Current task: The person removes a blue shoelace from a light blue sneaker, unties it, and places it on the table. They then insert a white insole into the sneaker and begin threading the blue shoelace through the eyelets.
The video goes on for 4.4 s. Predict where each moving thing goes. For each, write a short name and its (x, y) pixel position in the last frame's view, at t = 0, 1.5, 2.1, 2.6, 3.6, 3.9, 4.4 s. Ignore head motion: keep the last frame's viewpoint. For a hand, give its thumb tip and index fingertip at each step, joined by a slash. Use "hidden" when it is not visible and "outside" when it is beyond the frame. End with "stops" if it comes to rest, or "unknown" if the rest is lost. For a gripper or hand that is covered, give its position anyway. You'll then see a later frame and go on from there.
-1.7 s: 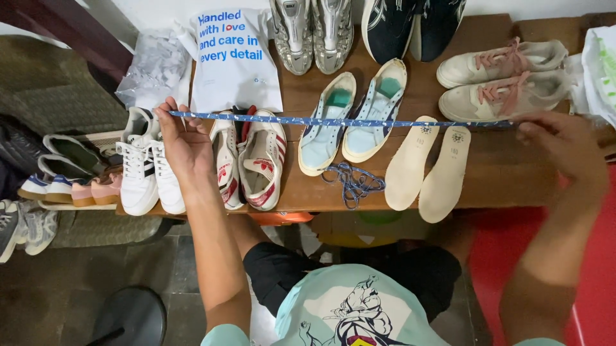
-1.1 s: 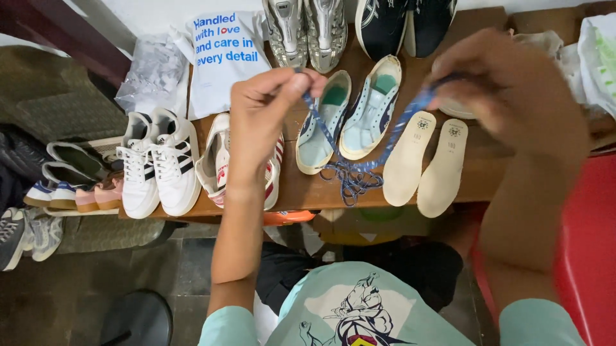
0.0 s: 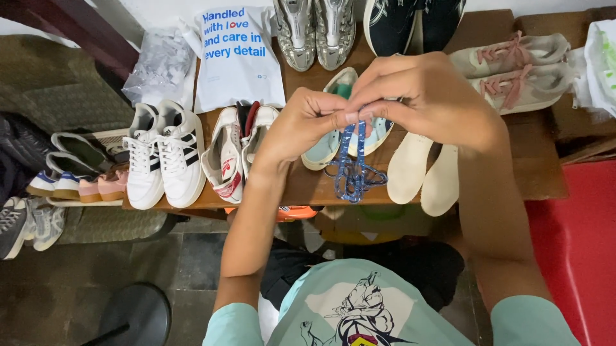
blue patterned shoelace: (353, 149) (318, 135) (324, 127) (317, 142) (317, 116) (329, 84) (340, 96)
light blue sneaker: (323, 144) (323, 144) (323, 144) (323, 144) (323, 144) (323, 144) (337, 122)
left hand: (360, 116)/(368, 122) (264, 106)/(285, 118) (292, 108)/(309, 120) (292, 119)/(304, 132) (321, 120)/(330, 135) (339, 92)/(333, 96) (331, 107)/(327, 103)
right hand: (362, 107)/(348, 110) (352, 149)/(356, 143) (329, 154)/(333, 109) (331, 164)/(332, 173) (354, 176)/(351, 163) (407, 163)/(410, 156) (433, 159)/(440, 152)

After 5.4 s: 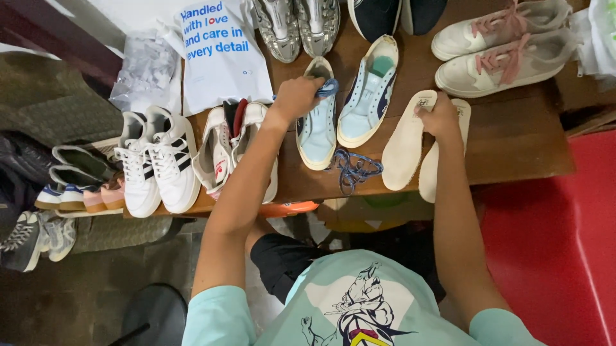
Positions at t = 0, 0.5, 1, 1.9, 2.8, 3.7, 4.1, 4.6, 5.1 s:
blue patterned shoelace: (326, 89) (326, 93) (324, 97) (324, 97) (310, 91) (337, 49) (341, 44) (336, 65) (339, 79)
light blue sneaker: (317, 120) (317, 111) (307, 120) (310, 118) (313, 114) (318, 112) (317, 110) (318, 111) (318, 101)
white insole: (406, 141) (433, 99) (389, 83) (330, 60) (325, 59) (329, 47) (331, 43) (331, 43) (331, 54)
left hand: (319, 97)/(323, 82) (309, 98)/(319, 87) (308, 102)/(328, 79) (308, 102)/(323, 85) (303, 98)/(297, 71) (334, 60)/(331, 48) (330, 59)/(333, 59) (312, 69)/(320, 67) (341, 131)/(292, 98)
right hand: (417, 107)/(438, 92) (465, 69)/(488, 40) unknown

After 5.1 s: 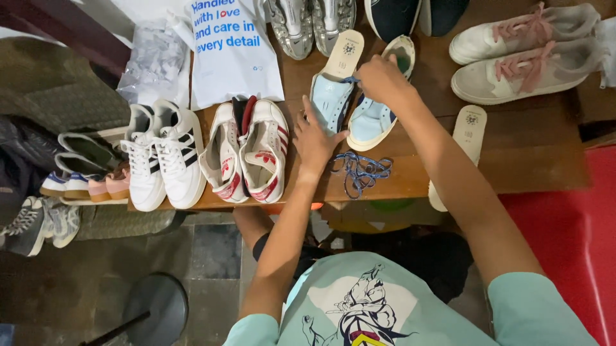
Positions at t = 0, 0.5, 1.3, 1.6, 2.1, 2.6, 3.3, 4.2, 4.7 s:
blue patterned shoelace: (350, 81) (347, 72) (518, 105) (595, 131) (591, 138) (589, 144) stops
blue patterned shoelace: (361, 171) (361, 171) (361, 171) (361, 171) (361, 171) (361, 171) (346, 158) (316, 151) (316, 151)
light blue sneaker: (329, 104) (321, 96) (470, 119) (522, 151) (527, 152) stops
light blue sneaker: (373, 112) (373, 112) (373, 112) (373, 112) (373, 112) (373, 112) (373, 112) (388, 91) (390, 114)
white insole: (344, 56) (335, 45) (527, 60) (606, 90) (599, 103) (606, 108) stops
white insole: (464, 146) (464, 146) (464, 146) (464, 146) (448, 153) (438, 155) stops
left hand: (349, 135)/(301, 99) (334, 125)/(292, 92) (453, 169)/(434, 107) (475, 215)/(456, 151) (402, 191)/(435, 171) (386, 185)/(412, 166) (381, 185)/(388, 171) (389, 142)/(362, 107) (387, 162)/(365, 127)
right hand: (364, 84)/(363, 89) (358, 87)/(349, 60) (441, 146)/(466, 125) (512, 159)/(532, 142) (529, 157)/(542, 147) (528, 156)/(545, 148) (452, 178)/(450, 177) (393, 190)/(396, 177) (393, 190)/(398, 176)

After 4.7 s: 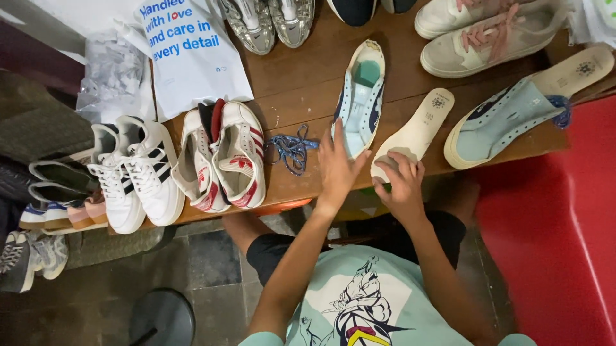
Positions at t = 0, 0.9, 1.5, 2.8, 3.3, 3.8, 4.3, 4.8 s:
blue patterned shoelace: (292, 149) (261, 78) (277, 84) stops
light blue sneaker: (361, 102) (358, 106) (357, 109) (319, 148) (319, 144) (320, 148) stops
white insole: (415, 135) (415, 135) (415, 135) (392, 132) (396, 121) (413, 68) (351, 68) (331, 83)
left hand: (365, 152)/(337, 118) (294, 92)/(290, 61) (360, 95)/(367, 79) (335, 144)/(330, 129) (330, 144)/(324, 128) (315, 146)/(317, 148) (309, 165)/(318, 157) (304, 172)/(316, 154)
right hand: (375, 178)/(378, 164) (375, 178)/(377, 164) (375, 179)/(378, 165) (394, 151)/(388, 121) (406, 141)/(384, 106) (423, 94)/(395, 45) (370, 80)/(338, 73) (352, 79)/(315, 83)

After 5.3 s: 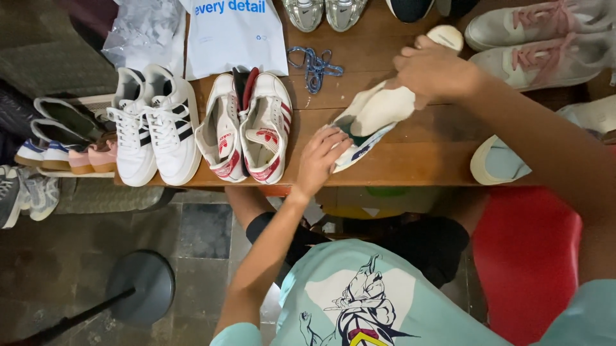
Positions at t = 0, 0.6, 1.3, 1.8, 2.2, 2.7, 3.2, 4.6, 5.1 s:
white insole: (396, 94) (386, 109) (375, 117) (384, 109) (380, 108) (374, 117) (374, 119) (372, 86) (368, 80)
left hand: (342, 148)/(352, 141) (340, 136)/(355, 133) (341, 148)/(357, 131) (342, 140)/(357, 133) (342, 142)/(356, 133) (342, 147)/(356, 132) (341, 145)/(356, 132) (380, 120)/(379, 111) (378, 84)/(367, 113)
right hand: (421, 105)/(392, 91) (390, 116)/(365, 105) (361, 115)/(352, 112) (404, 97)/(410, 89) (400, 88)/(400, 86) (386, 113)/(392, 111) (393, 106)/(396, 111) (392, 96)/(385, 95) (384, 85)/(375, 102)

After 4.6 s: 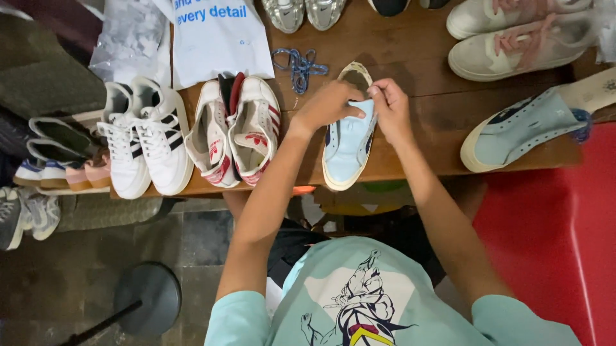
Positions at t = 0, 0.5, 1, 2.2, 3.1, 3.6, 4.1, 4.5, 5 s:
blue patterned shoelace: (299, 66) (299, 66) (299, 66) (299, 66) (295, 72) (288, 71) (291, 80) (300, 112) (313, 111)
light blue sneaker: (348, 132) (354, 132) (362, 119) (357, 108) stops
white insole: (355, 80) (350, 73) (352, 62) (355, 64) (358, 69) stops
left hand: (366, 113)/(364, 104) (360, 77)/(352, 107) (356, 66)/(355, 89) (347, 119)/(337, 96) (341, 121)/(338, 99) (334, 125)/(338, 105) (338, 120)/(335, 101) (338, 122)/(331, 103) (321, 130)/(319, 133)
right hand: (376, 88)/(370, 88) (367, 78)/(360, 95) (375, 54)/(374, 80) (368, 61)/(364, 83) (303, 70)/(299, 67) (296, 76)/(297, 66) (280, 64)/(282, 64) (297, 96)/(286, 82) (326, 110)/(326, 99)

